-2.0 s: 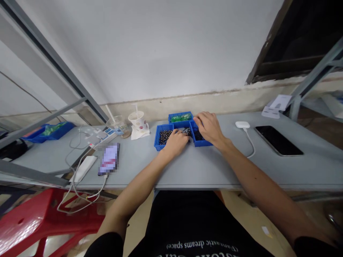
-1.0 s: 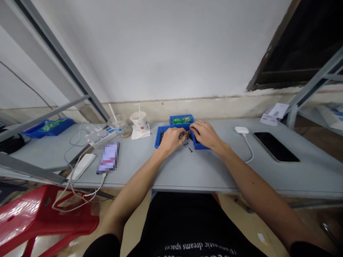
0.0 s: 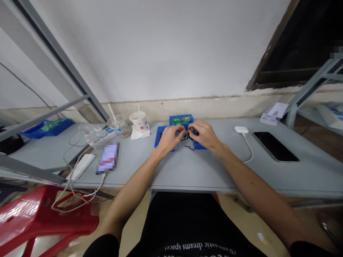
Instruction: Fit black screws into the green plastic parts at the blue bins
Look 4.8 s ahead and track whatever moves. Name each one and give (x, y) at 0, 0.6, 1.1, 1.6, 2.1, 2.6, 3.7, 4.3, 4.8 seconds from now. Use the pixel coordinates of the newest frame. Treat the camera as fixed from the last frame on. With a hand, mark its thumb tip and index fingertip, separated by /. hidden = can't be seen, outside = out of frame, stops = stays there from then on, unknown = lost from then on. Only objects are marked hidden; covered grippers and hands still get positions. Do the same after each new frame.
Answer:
small black screw: (186, 131) (187, 130) (186, 131) (197, 119) hidden hidden hidden hidden hidden
left hand: (185, 131)/(187, 132) (184, 130)/(186, 131) (184, 130)/(186, 131) (186, 143)/(186, 144) (184, 145)/(184, 146) (180, 130)/(182, 132) (185, 130)/(186, 133) (189, 148)/(191, 149) (181, 138)/(185, 137)
right hand: (189, 130)/(188, 131) (188, 129)/(186, 132) (186, 132)/(186, 132) (202, 118)/(198, 118) (194, 123)/(192, 123) (187, 132)/(185, 131) (188, 130)/(186, 132) (200, 118)/(199, 118) (190, 127)/(188, 129)

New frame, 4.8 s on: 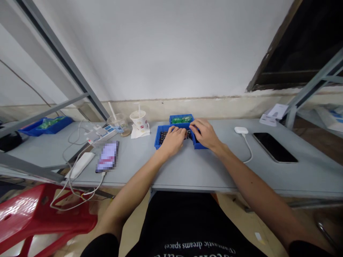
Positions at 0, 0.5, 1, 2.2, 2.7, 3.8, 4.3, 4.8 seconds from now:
left hand: (182, 137)/(185, 137) (185, 129)/(185, 131) (186, 129)/(186, 132) (178, 141)/(180, 143) (183, 138)/(186, 137) (185, 127)/(186, 127) (185, 127)/(185, 129) (186, 128)/(187, 131)
right hand: (190, 127)/(188, 129) (189, 128)/(186, 130) (188, 130)/(187, 131) (200, 118)/(198, 121) (198, 120)/(195, 123) (186, 130)/(186, 131) (190, 128)/(187, 128) (190, 127)/(189, 128)

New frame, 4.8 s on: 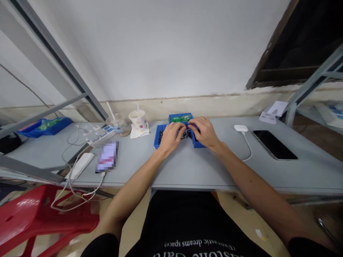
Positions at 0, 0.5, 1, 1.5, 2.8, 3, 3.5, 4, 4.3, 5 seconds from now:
left hand: (185, 127)/(186, 130) (180, 139)/(181, 141) (183, 131)/(186, 128) (185, 128)/(187, 127) (177, 138)/(179, 140) (175, 138)/(178, 140) (172, 130)/(175, 118) (173, 123)/(177, 117) (180, 126)/(182, 125) (183, 128)/(184, 130)
right hand: (189, 125)/(188, 126) (201, 116)/(200, 116) (192, 124)/(189, 125) (188, 126)/(187, 129) (197, 118)/(196, 120) (196, 119)/(195, 121) (183, 135)/(181, 137) (180, 136)/(179, 140) (184, 126)/(181, 129) (187, 129)/(185, 130)

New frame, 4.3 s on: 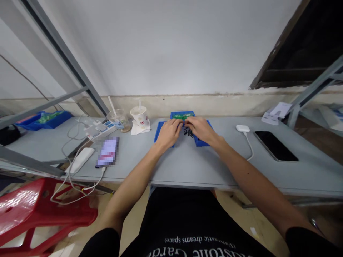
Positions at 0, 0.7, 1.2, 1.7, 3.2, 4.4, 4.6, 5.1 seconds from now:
left hand: (183, 124)/(184, 123) (185, 126)/(186, 128) (183, 133)/(187, 131) (182, 136)/(184, 139) (188, 127)/(189, 127) (185, 138)/(187, 138) (182, 129)/(184, 130) (187, 128)/(187, 130)
right hand: (186, 125)/(183, 127) (189, 127)/(187, 128) (201, 116)/(200, 120) (195, 120)/(194, 123) (191, 126)/(189, 128) (195, 120)/(193, 123) (189, 128)/(188, 130) (191, 127)/(188, 129)

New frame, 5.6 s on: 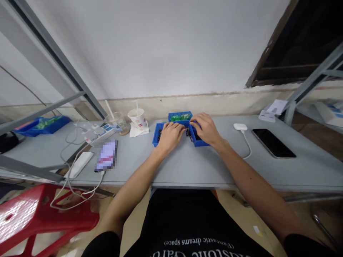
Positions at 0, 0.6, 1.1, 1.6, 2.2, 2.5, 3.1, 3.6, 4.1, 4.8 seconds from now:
left hand: (185, 129)/(185, 129) (187, 141)/(188, 140) (186, 132)/(185, 133) (185, 129)/(186, 125) (182, 138)/(182, 141) (181, 134)/(184, 133) (187, 127)/(186, 126) (184, 136)/(185, 137) (185, 130)/(185, 131) (186, 131)/(189, 128)
right hand: (191, 122)/(189, 124) (197, 116)/(194, 115) (187, 129)/(186, 131) (189, 125)/(187, 127) (198, 115)/(197, 116) (190, 124)/(188, 126) (193, 121)/(191, 124) (198, 115)/(197, 116) (189, 129)/(187, 132) (199, 116)/(200, 121)

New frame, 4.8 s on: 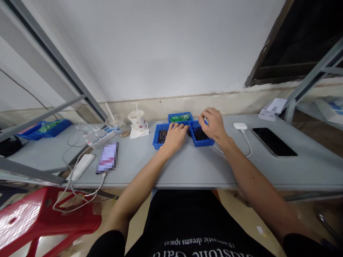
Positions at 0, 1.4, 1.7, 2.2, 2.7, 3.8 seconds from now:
left hand: (185, 131)/(189, 129) (184, 129)/(185, 128) (186, 132)/(187, 130) (184, 137)/(183, 140) (187, 137)/(184, 139) (186, 137)/(186, 140)
right hand: (198, 116)/(200, 122) (188, 127)/(186, 131) (195, 119)/(197, 126) (194, 120)/(201, 127) (192, 122)/(198, 128) (191, 122)/(197, 128)

